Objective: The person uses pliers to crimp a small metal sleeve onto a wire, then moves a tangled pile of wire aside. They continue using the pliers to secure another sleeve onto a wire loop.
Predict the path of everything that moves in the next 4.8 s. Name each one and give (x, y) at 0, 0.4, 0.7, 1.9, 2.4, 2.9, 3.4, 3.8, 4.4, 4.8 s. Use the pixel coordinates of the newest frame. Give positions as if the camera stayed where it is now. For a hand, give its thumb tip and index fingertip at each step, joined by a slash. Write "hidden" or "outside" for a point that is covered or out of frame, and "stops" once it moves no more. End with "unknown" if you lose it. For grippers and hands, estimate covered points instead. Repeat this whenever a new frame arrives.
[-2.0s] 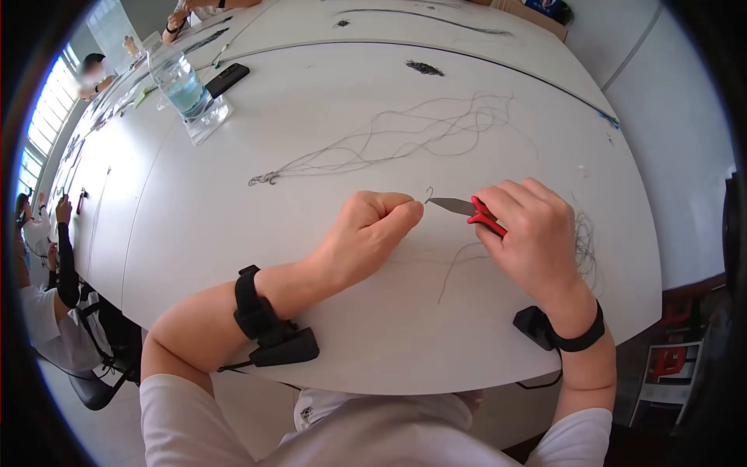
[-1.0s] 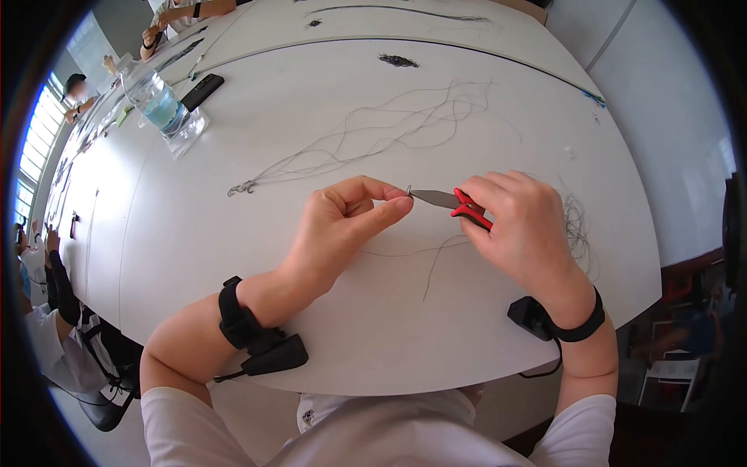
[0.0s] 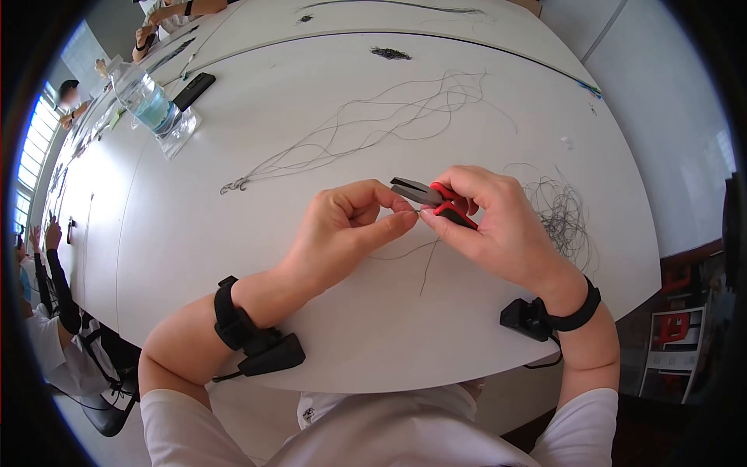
red-handled pliers: (438, 198) (452, 188) (461, 181) (485, 172) (445, 209) (432, 240) (462, 199) (467, 196) (475, 186) (538, 120)
fishhook with thin wire leader: (417, 211) (422, 203) (431, 195) (416, 193) (418, 212) (400, 190) (426, 231) (433, 232) (433, 231) (393, 132)
left hand: (408, 215)/(402, 217) (379, 181)/(382, 192) (371, 178)/(361, 166) (403, 212)/(402, 214) (407, 217)/(407, 219) (417, 247)/(419, 239) (414, 237)/(417, 226) (416, 237)/(418, 233) (419, 223)/(416, 232) (273, 129)/(275, 136)
right hand: (437, 220)/(440, 202) (443, 211)/(449, 198) (450, 204)/(459, 193) (469, 184)/(478, 177) (433, 226)/(442, 211) (442, 246)/(403, 196) (459, 215)/(464, 203) (463, 213)/(472, 202) (467, 202)/(476, 195) (521, 147)/(523, 153)

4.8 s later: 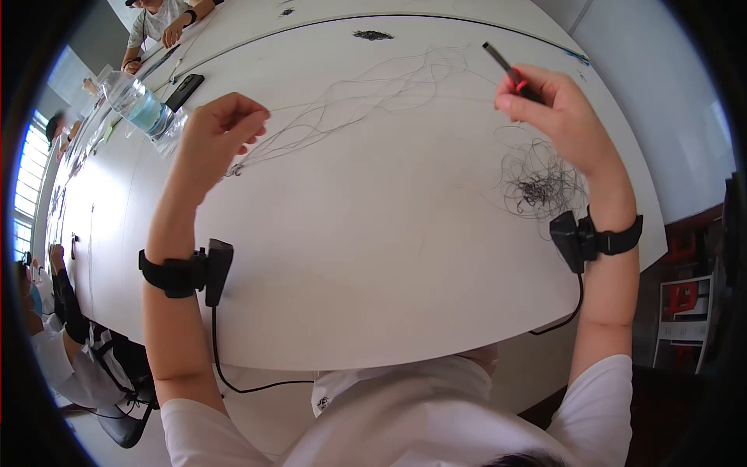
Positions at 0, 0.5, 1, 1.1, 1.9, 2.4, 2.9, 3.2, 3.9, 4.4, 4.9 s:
red-handled pliers: (514, 76) (513, 18) hidden hidden hidden hidden hidden hidden hidden hidden hidden
fishhook with thin wire leader: (373, 100) (341, 109) hidden hidden hidden hidden hidden hidden hidden hidden hidden
left hand: (262, 113)/(264, 120) (230, 162)/(224, 163) (293, 152)/(283, 159) (339, 169)/(330, 169) (496, 190)/(502, 187) (501, 197)/(507, 195) (500, 183)/(507, 181) (506, 201)/(511, 196) (497, 192)/(505, 188) (490, 192)/(502, 188) (499, 181)/(503, 181)
right hand: (500, 102)/(504, 109) (500, 31)/(507, 37) (579, 16)/(574, 14) (588, 27)/(583, 27) (650, 77)/(641, 81) (662, 91)/(648, 95) (656, 99)/(639, 102) (643, 102)/(626, 103) (628, 111)/(613, 105) (623, 112)/(609, 102) (616, 112)/(603, 100)

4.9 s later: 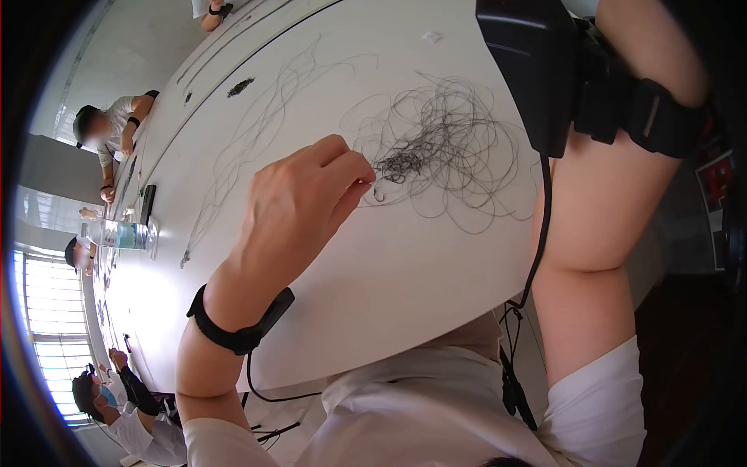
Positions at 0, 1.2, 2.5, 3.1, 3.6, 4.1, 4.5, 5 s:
red-handled pliers: hidden hidden (275, 220) (375, 33) (325, 39) outside (479, 89) (388, 129)
fishhook with thin wire leader: (371, 183) (331, 180) (130, 254) (177, 248) (225, 242) (249, 239) stops
tangled pile of wire leaders: (430, 147) (430, 147) (341, 207) (452, 104) (385, 144) (368, 149) stops
left hand: (357, 185)/(358, 183) (319, 183)/(329, 168) (94, 277)/(94, 265) (80, 323)/(78, 313) (213, 247)/(216, 246) (237, 238)/(243, 241) (240, 240)/(245, 243) (244, 245)/(249, 243)
right hand: (395, 3)/outside outside (282, 246)/(292, 239) (392, 57)/(412, 58) (339, 78)/(361, 69) (416, 80)/(387, 22) (540, 118)/(482, 60) (397, 152)/(385, 128)

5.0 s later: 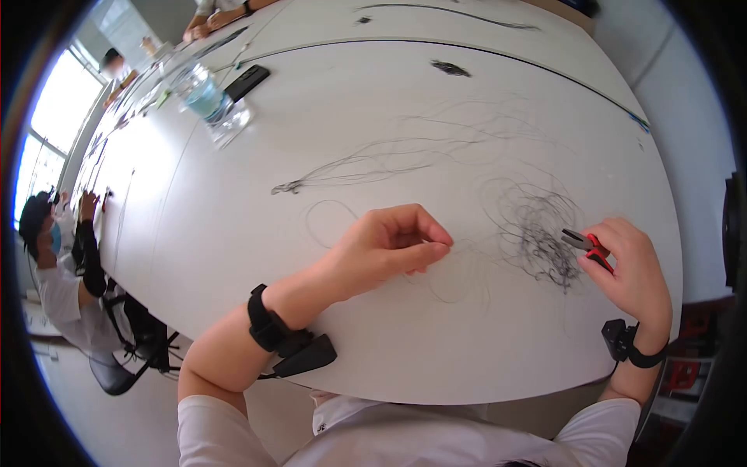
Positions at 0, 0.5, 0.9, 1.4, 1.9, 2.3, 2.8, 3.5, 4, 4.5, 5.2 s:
red-handled pliers: (591, 246) (555, 265) (523, 251) (522, 285) (513, 290) (510, 292) (506, 288) (506, 291) (508, 292) (503, 292) (516, 289)
fishhook with thin wire leader: (453, 245) (459, 249) (468, 268) (480, 277) (486, 297) (487, 298) (479, 289) (482, 292) (484, 295) (481, 300) (474, 288)
left hand: (442, 246)/(441, 245) (446, 252)/(450, 252) (448, 270)/(453, 267) (462, 286)/(467, 282) (464, 300)/(474, 294) (471, 301)/(460, 293) (467, 292)/(468, 290) (462, 293)/(462, 294) (464, 289)/(450, 299) (472, 304)/(463, 294) (463, 289)/(457, 288)
right hand: (585, 264)/(589, 244) (550, 275)/(554, 254) (505, 269)/(480, 235) (500, 304)/(489, 267) (493, 303)/(501, 288) (496, 302)/(501, 290) (491, 300)/(500, 290) (495, 303)/(503, 291) (494, 303)/(503, 294) (495, 305)/(505, 294) (526, 286)/(535, 277)

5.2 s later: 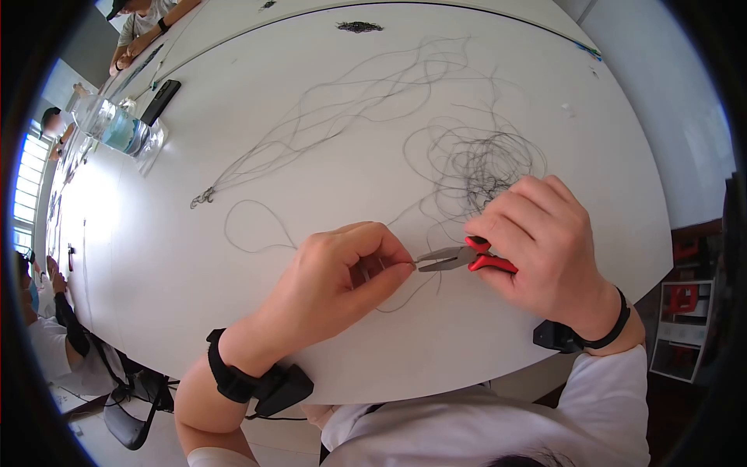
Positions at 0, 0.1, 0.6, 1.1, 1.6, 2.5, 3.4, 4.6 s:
red-handled pliers: (470, 255) (468, 252) (466, 253) (461, 252) (458, 252) (463, 250) (464, 236) (462, 241)
fishhook with thin wire leader: (416, 264) (416, 262) (414, 263) (410, 262) (408, 262) (409, 253) (403, 239) (406, 242)
left hand: (401, 268)/(395, 267) (400, 271)/(392, 269) (401, 271)/(390, 271) (397, 270)/(389, 270) (394, 269)/(385, 272) (391, 261)/(386, 260) (393, 250)/(381, 256) (395, 250)/(385, 251)
right hand: (483, 248)/(490, 236) (482, 251)/(488, 240) (484, 247)/(493, 245) (483, 241)/(495, 246) (479, 239)/(494, 247) (476, 249)/(483, 237) (474, 238)/(475, 221) (469, 245)/(477, 232)

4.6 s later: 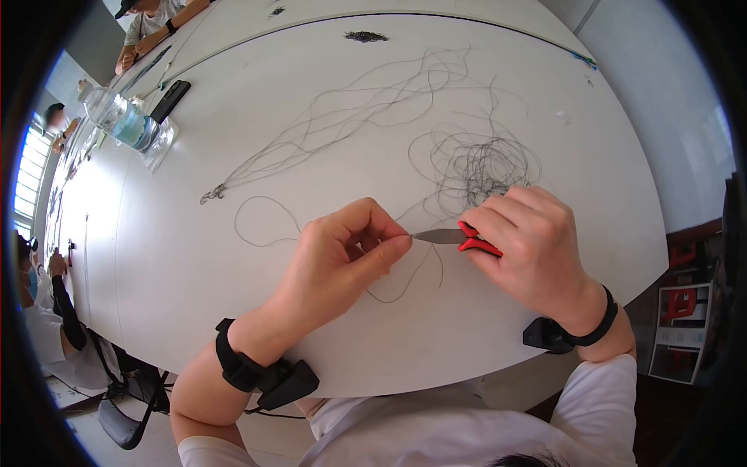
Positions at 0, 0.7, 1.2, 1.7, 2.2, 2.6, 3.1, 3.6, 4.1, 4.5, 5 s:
red-handled pliers: (465, 237) (472, 239) (467, 235) (466, 232) (465, 232) (466, 234) (469, 240) (469, 258) (467, 238) stops
fishhook with thin wire leader: (412, 237) (415, 249) (413, 239) (414, 236) (411, 232) (413, 235) (416, 241) (420, 270) (429, 262) (428, 262) (429, 255)
left hand: (402, 244)/(392, 245) (409, 259)/(398, 259) (408, 246)/(399, 247) (406, 239)/(396, 244) (405, 234)/(396, 242) (408, 240)/(399, 246) (410, 248)/(403, 243) (406, 273)/(402, 268) (407, 269)/(406, 259) (407, 268)/(405, 257) (414, 266)/(403, 263)
right hand: (471, 242)/(478, 228) (476, 257)/(471, 236) (472, 235)/(480, 224) (473, 235)/(478, 219) (471, 235)/(479, 222) (472, 237)/(480, 224) (474, 240)/(482, 229) (481, 264)/(477, 247) (450, 261)/(449, 251) (444, 266)/(447, 258) (449, 260)/(452, 249)

